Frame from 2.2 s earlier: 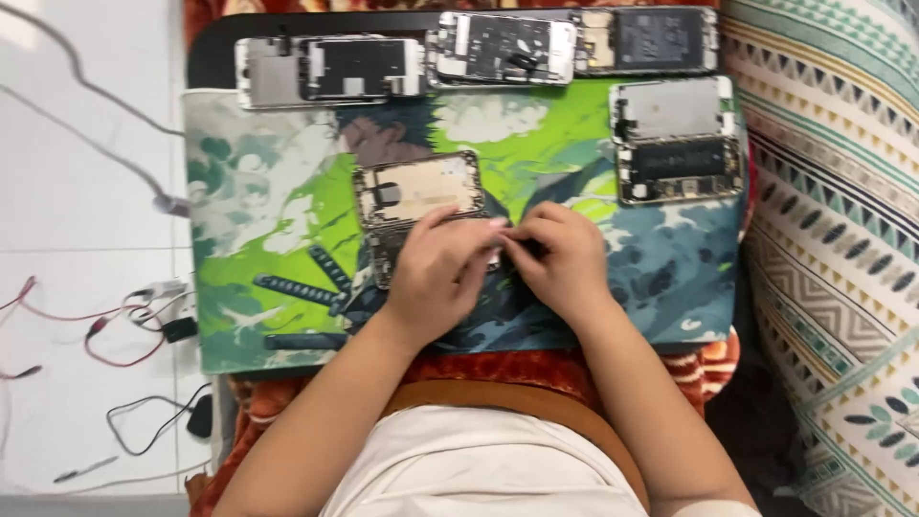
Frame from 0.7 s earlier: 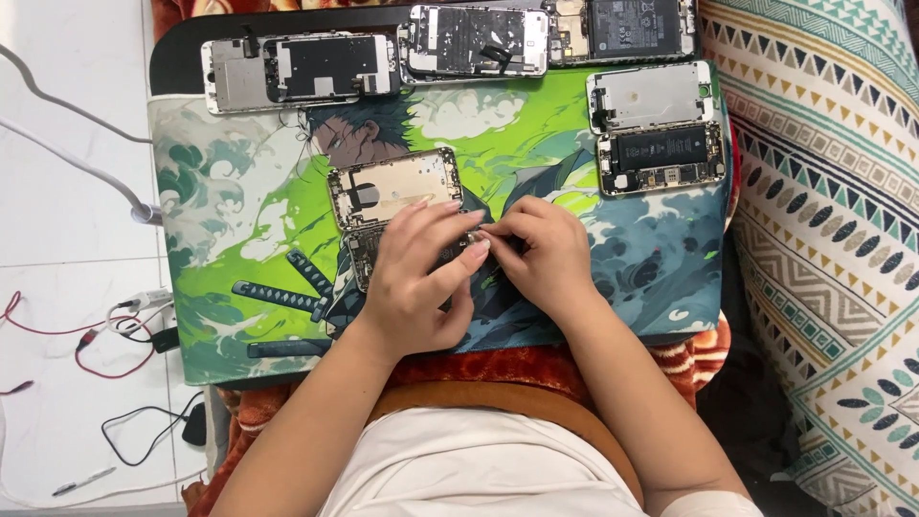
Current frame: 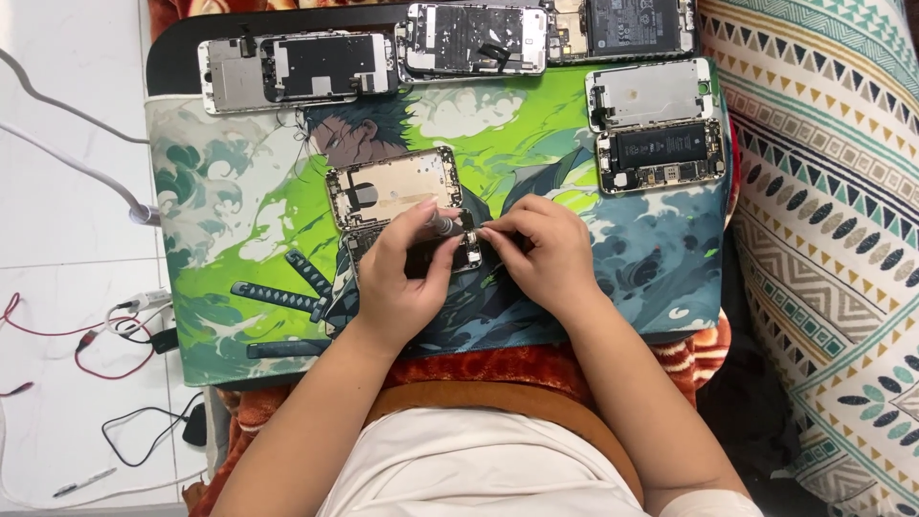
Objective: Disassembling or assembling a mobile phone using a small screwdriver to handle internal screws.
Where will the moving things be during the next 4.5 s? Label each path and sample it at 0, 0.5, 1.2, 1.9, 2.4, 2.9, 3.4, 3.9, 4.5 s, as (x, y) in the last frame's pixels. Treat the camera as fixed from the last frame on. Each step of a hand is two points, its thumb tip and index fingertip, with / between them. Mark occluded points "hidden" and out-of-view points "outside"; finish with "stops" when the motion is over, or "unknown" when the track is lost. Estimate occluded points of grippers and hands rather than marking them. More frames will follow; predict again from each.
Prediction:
small silver screwdriver: (447, 225) (462, 237) (454, 227) (436, 218) (442, 219) (440, 218) (436, 222) (452, 219) hidden
left hand: (453, 238)/(433, 200) (471, 245)/(466, 215) (460, 238)/(446, 198) (452, 231)/(409, 192) (454, 228)/(429, 192) (451, 229)/(426, 191) (451, 232)/(412, 198) (459, 229)/(445, 190) (464, 252)/(492, 221)

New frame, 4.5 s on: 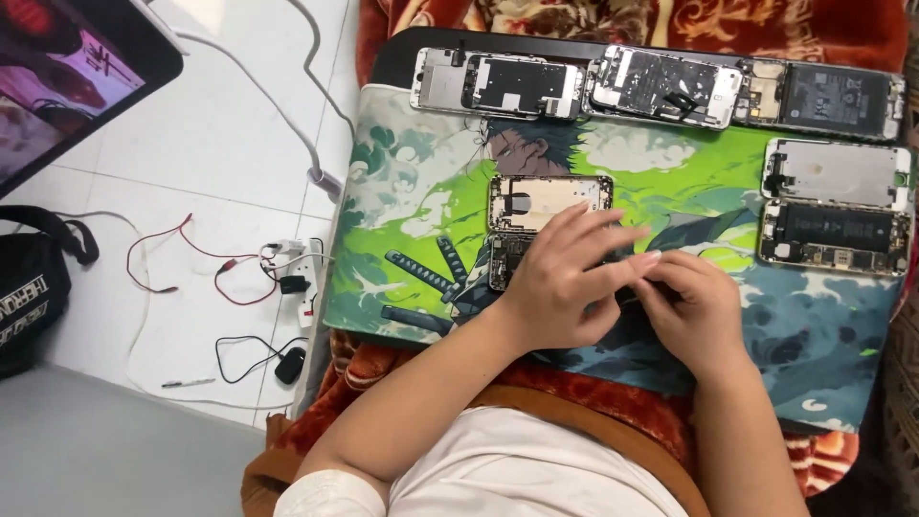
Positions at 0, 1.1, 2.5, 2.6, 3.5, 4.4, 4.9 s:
small silver screwdriver: hidden (607, 248) (620, 262) (619, 261) (583, 241) (611, 285) hidden
left hand: (609, 283)/(658, 260) (613, 256)/(621, 222) (628, 271)/(628, 237) (629, 273)/(630, 238) (594, 251)/(582, 210) (612, 295)/(626, 268) (615, 301)/(642, 289)

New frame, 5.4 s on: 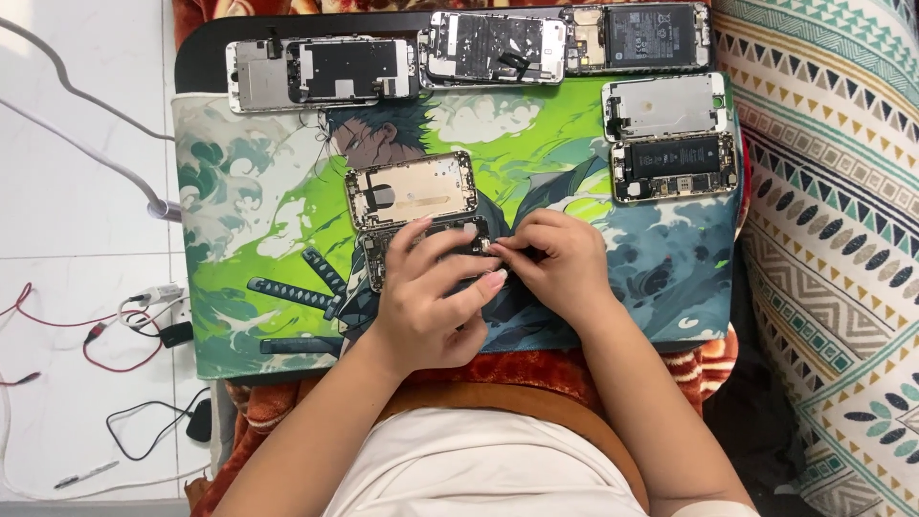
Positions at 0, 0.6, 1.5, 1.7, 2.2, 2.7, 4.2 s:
small silver screwdriver: hidden hidden (469, 263) (468, 261) (444, 246) (404, 233) (350, 219)
left hand: (476, 298)/(510, 280) (486, 286)/(508, 265) (476, 269)/(480, 243) (472, 267)/(473, 240) (455, 255)/(426, 223) (419, 243)/(368, 215) (369, 225)/(301, 209)

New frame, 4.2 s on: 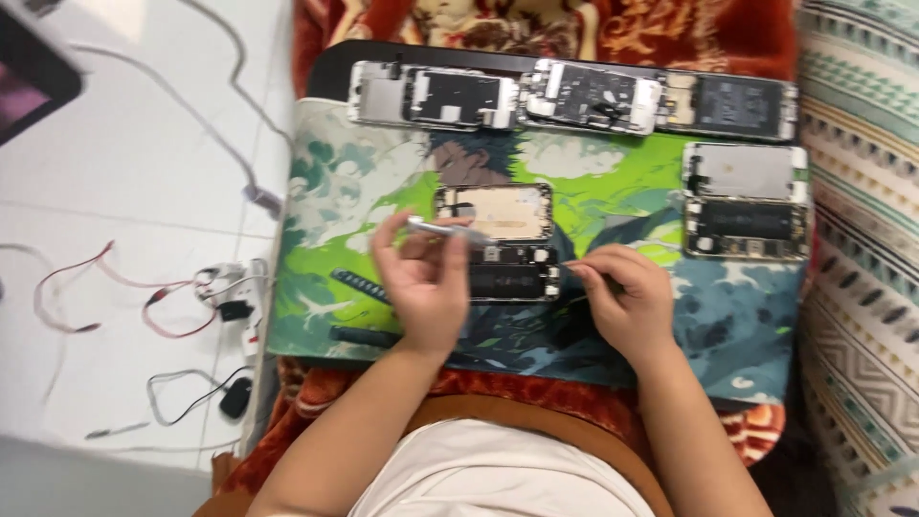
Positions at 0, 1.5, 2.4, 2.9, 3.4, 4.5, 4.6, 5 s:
small silver screwdriver: (448, 231) (422, 208) (487, 205) (476, 205) (468, 201) (484, 210) (485, 211) (495, 227)
left hand: (463, 239)/(408, 215) (419, 209)/(370, 183) (495, 214)/(485, 179) (487, 213)/(459, 179) (484, 213)/(454, 178) (509, 228)/(519, 206) (497, 216)/(490, 182) (510, 239)/(481, 197)
right hand: (575, 262)/(570, 267) (534, 187)/(524, 202) (556, 189)/(554, 204) (509, 225)/(512, 212) (509, 227)/(515, 217) (521, 230)/(527, 225) (538, 225)/(536, 213) (601, 270)/(606, 292)

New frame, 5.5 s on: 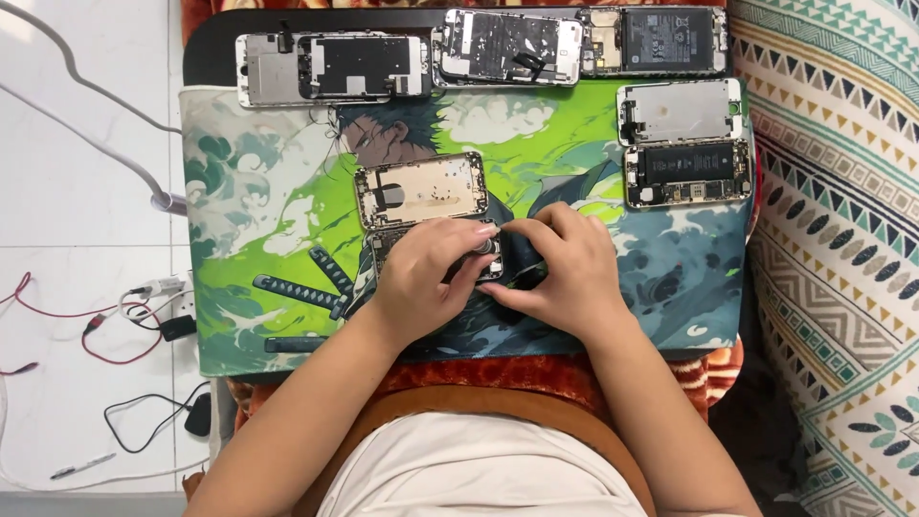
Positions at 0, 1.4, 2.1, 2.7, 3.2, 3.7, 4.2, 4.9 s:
small silver screwdriver: (482, 244) hidden hidden hidden (397, 151) (396, 162) (441, 186) (451, 203)
left hand: (491, 252)/(495, 226) (511, 263)/(521, 253) (515, 251)/(522, 259) (484, 231)/(487, 202) (413, 171)/(378, 115) (424, 181)/(361, 122) (464, 211)/(423, 146) (467, 221)/(446, 168)
right hand: (490, 284)/(505, 226) (488, 278)/(504, 229) (487, 274)/(505, 226) (487, 275)/(504, 228) (482, 278)/(501, 226) (497, 246)/(502, 223) (482, 223)/(483, 216) (487, 223)/(486, 219)

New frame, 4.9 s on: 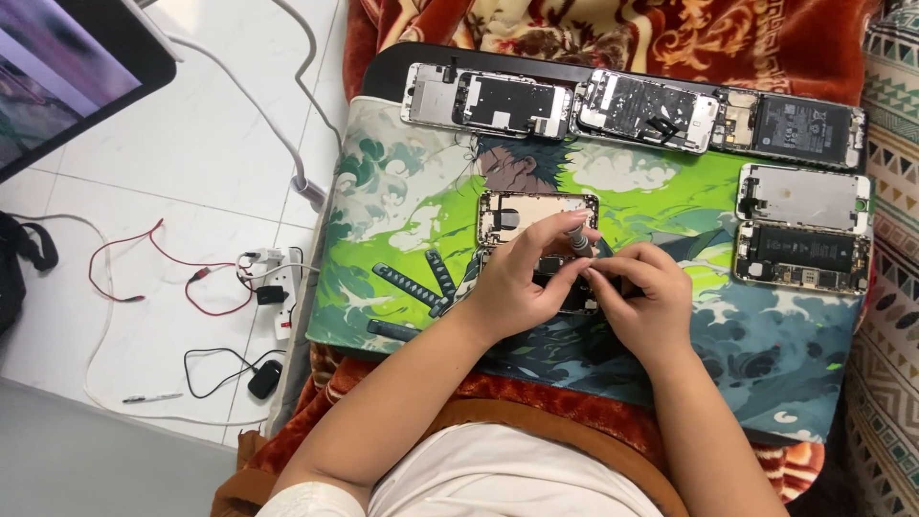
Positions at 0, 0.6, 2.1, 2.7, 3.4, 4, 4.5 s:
small silver screwdriver: (579, 240) (572, 237) (605, 269) hidden hidden (514, 192) (533, 201)
left hand: (585, 259)/(586, 209) (580, 254)/(568, 204) (596, 283)/(617, 256) (628, 277)/(623, 284) (628, 280)/(624, 285) (519, 210)/(501, 152) (537, 216)/(536, 167)
right hand: (591, 266)/(592, 263) (587, 283)/(601, 257) (572, 317)/(599, 281) (573, 314)/(602, 281) (574, 313)/(600, 278) (566, 317)/(599, 283) (559, 314)/(596, 280)

